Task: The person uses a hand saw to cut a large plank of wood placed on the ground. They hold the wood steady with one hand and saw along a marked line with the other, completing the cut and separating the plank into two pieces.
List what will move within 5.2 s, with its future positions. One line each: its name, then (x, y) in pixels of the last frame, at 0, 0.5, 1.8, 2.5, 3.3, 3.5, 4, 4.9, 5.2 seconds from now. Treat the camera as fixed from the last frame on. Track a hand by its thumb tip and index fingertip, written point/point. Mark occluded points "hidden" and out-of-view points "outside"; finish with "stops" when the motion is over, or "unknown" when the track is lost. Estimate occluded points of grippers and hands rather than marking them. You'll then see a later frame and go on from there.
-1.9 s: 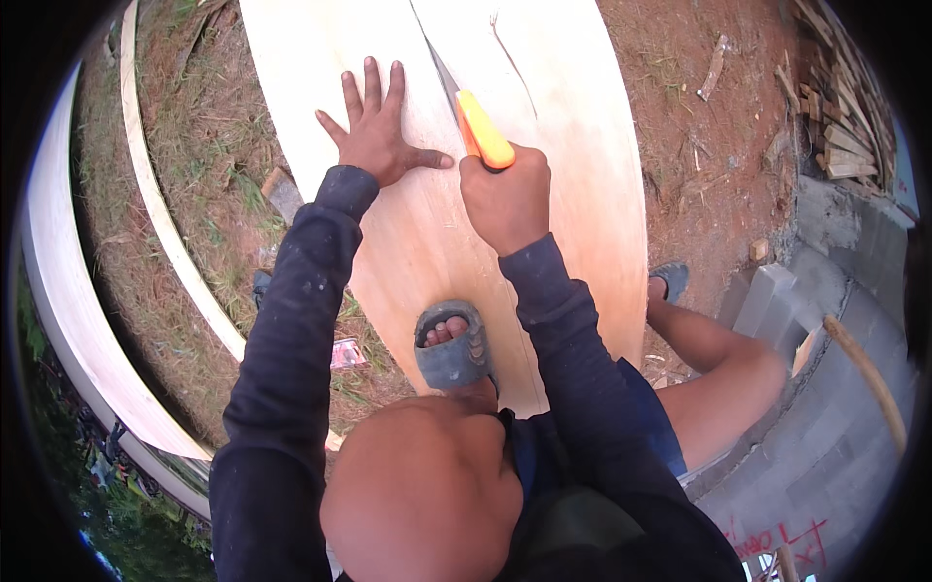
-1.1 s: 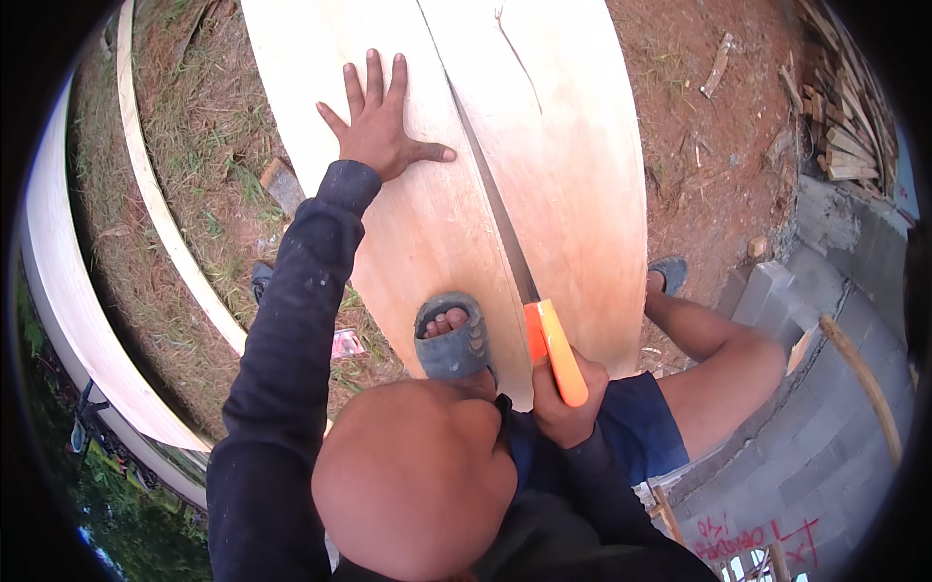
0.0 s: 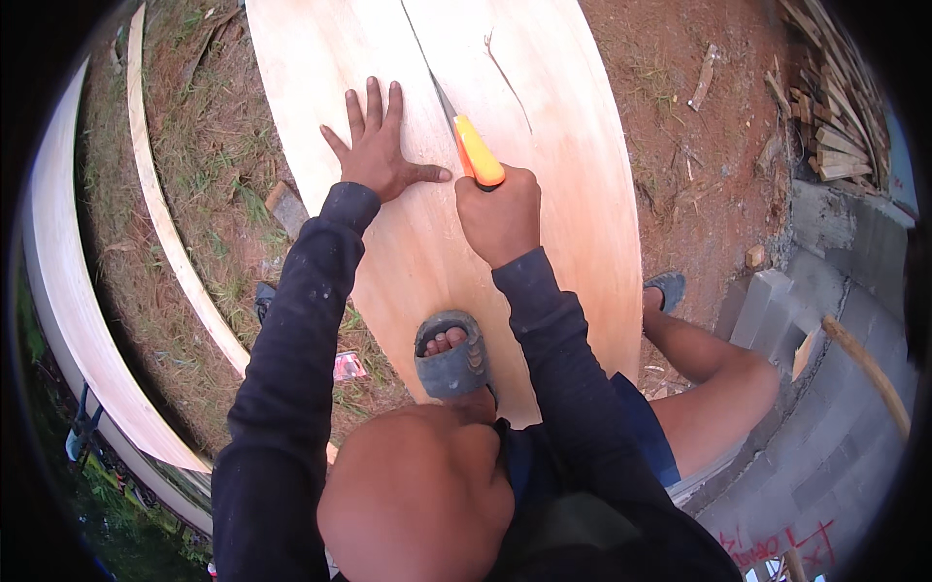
hand saw with orange-yellow handle: (459, 124) (458, 117) (483, 186) (508, 269) (485, 212) (531, 353) (529, 343) (527, 340) (478, 185)
right hand: (471, 178)/(479, 194) (471, 186)/(477, 193) (504, 256)/(501, 254) (520, 321)/(512, 303) (499, 276)/(500, 275) (540, 382)/(535, 354) (535, 368)/(530, 341) (534, 363)/(532, 332) (496, 259)/(497, 248)

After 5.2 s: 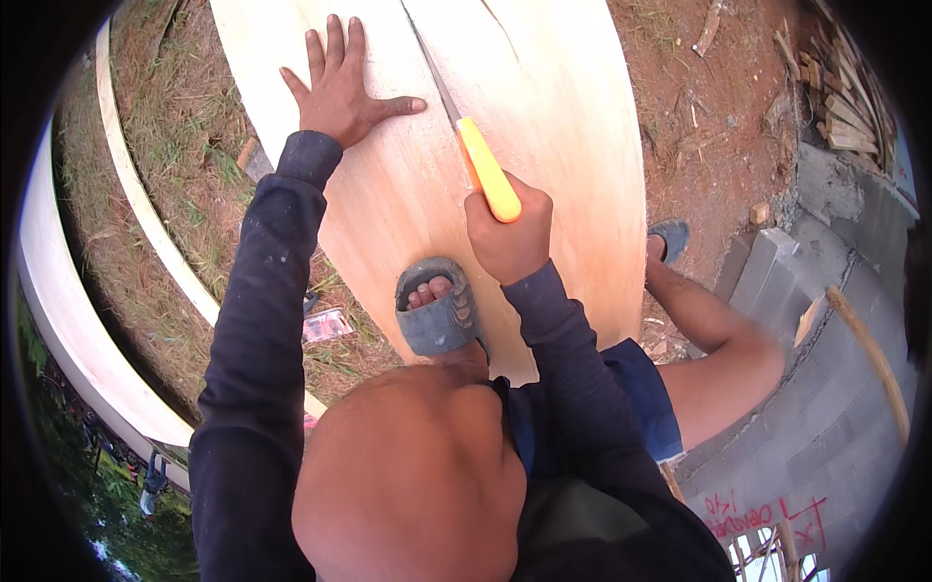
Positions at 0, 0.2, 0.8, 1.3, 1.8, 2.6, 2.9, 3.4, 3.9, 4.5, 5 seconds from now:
hand saw with orange-yellow handle: (462, 125) (519, 304) (478, 174) (475, 253) (508, 244) (501, 248) stops
right hand: (483, 208)/(485, 196) (529, 330)/(525, 300) (491, 238)/(492, 198) (494, 316)/(497, 268) (514, 298)/(522, 255) (653, 188)/(661, 172) (641, 181)/(656, 168) (633, 222)/(639, 223) (613, 220)/(618, 235) (610, 212)/(610, 222) (615, 260)/(624, 245)

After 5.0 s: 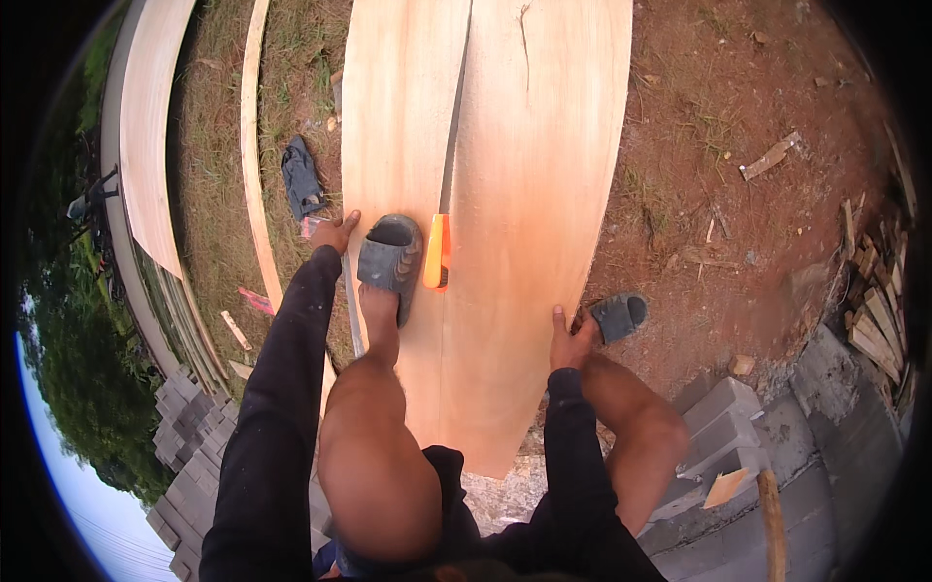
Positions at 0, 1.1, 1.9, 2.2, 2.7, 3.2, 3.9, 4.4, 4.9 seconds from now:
hand saw with orange-yellow handle: (443, 214) (443, 214) (446, 214) (419, 271) (452, 155) (465, 116) (423, 294) (432, 262) (438, 237)
large plywood plank: (478, 153) (476, 235) (451, 174) stops
left hand: (358, 214)/(339, 222) (346, 209)/(338, 223) (436, 127)/(436, 96) (446, 126)/(445, 96) (453, 125)/(452, 95) (455, 124)/(452, 93) (448, 125)/(443, 92) stops
right hand: (557, 305)/(579, 303) (541, 302)/(574, 294) (419, 256)/(453, 227) (394, 320)/(425, 289) (431, 225)/(455, 196) (438, 173)/(448, 173) (413, 330)/(433, 299) (419, 305)/(438, 277) (421, 290)/(438, 264)

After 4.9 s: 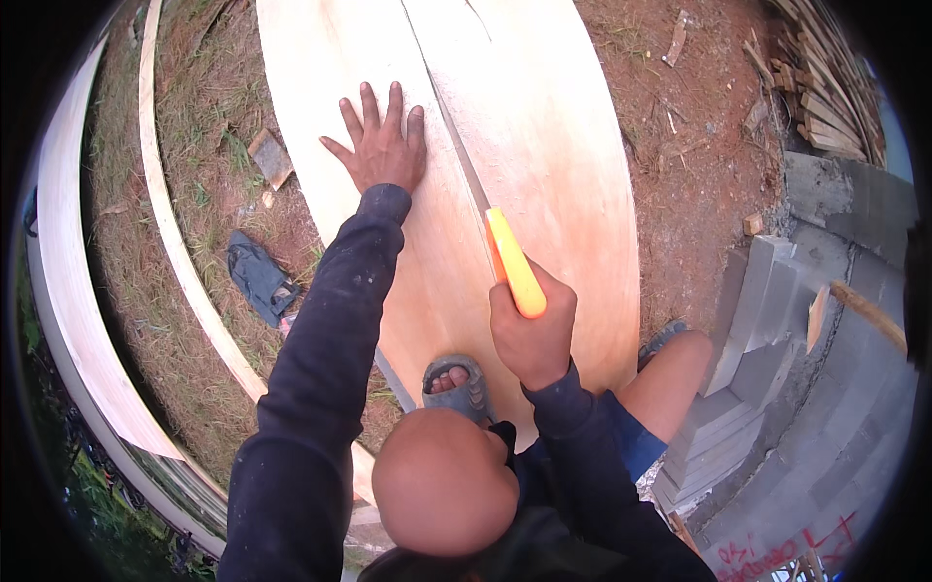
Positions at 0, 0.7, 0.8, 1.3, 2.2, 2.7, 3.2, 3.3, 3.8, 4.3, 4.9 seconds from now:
hand saw with orange-yellow handle: (491, 212) (519, 293) (464, 121) (467, 139) (527, 326) (529, 332) (532, 341) (496, 228) (501, 249) (513, 284) (483, 136)
right hand: (502, 287)/(503, 248) (519, 333)/(524, 284) (480, 194)/(483, 182) (480, 214)/(484, 195) (530, 368)/(535, 319) (530, 367)/(534, 321) (534, 380)/(537, 334) (508, 292)/(510, 259) (509, 302)/(512, 260) (517, 326)/(520, 287) (501, 228)/(502, 221)

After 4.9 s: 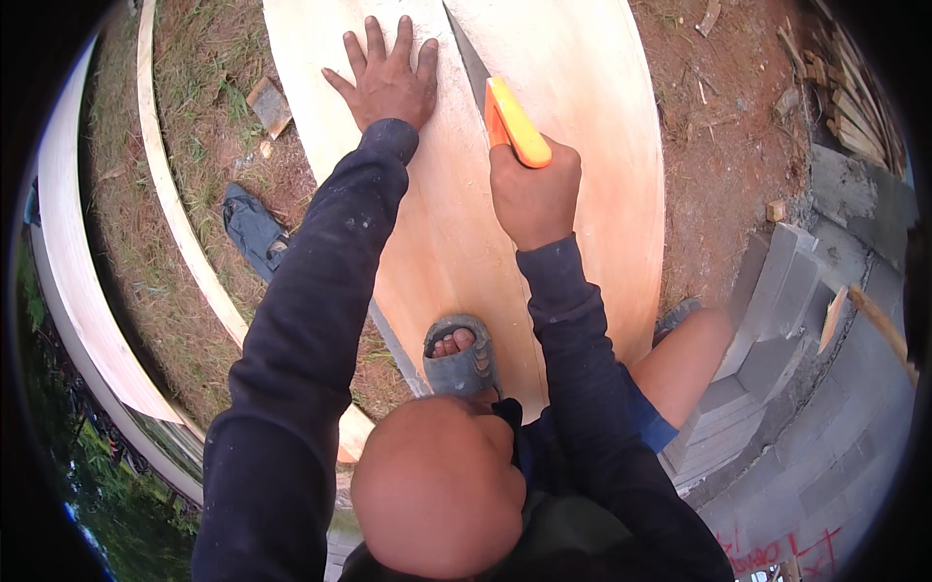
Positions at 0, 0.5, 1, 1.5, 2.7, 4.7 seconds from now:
hand saw with orange-yellow handle: (489, 87) (485, 116) (492, 138) (502, 178) (511, 243) (538, 351)
right hand: (508, 174)/(510, 168) (500, 194)/(501, 176) (511, 210)/(511, 211) (513, 241)/(512, 219) (523, 317)/(523, 286) (544, 387)/(548, 355)

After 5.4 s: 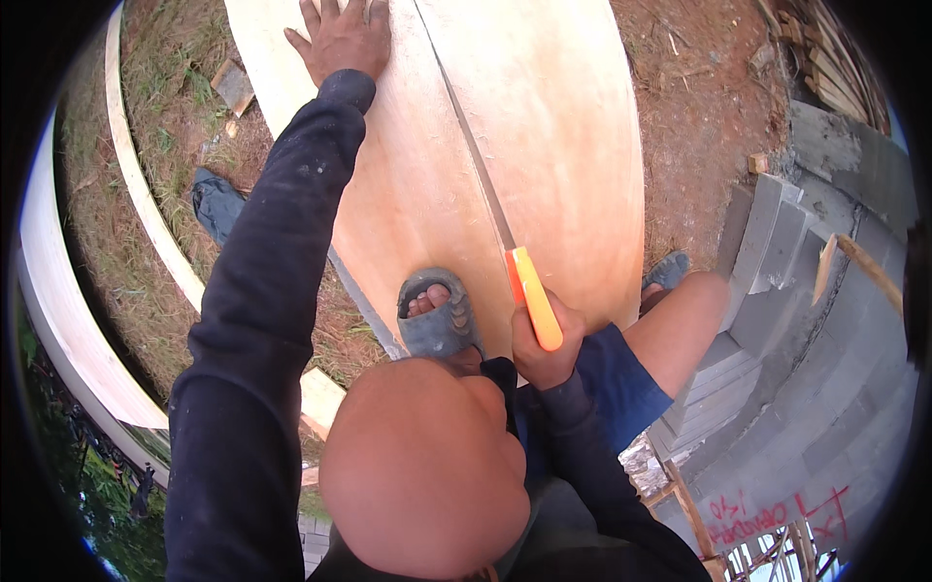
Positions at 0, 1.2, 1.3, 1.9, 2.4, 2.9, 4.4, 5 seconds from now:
hand saw with orange-yellow handle: (513, 250) (480, 145) (528, 319) (533, 327) (528, 323) (522, 313) (495, 216) (527, 342)
right hand: (521, 297)/(521, 256) (493, 231)/(493, 222) (532, 343)/(530, 320) (541, 361)/(540, 335) (530, 353)/(532, 319) (529, 364)/(533, 322) (510, 308)/(514, 269) (531, 387)/(537, 349)

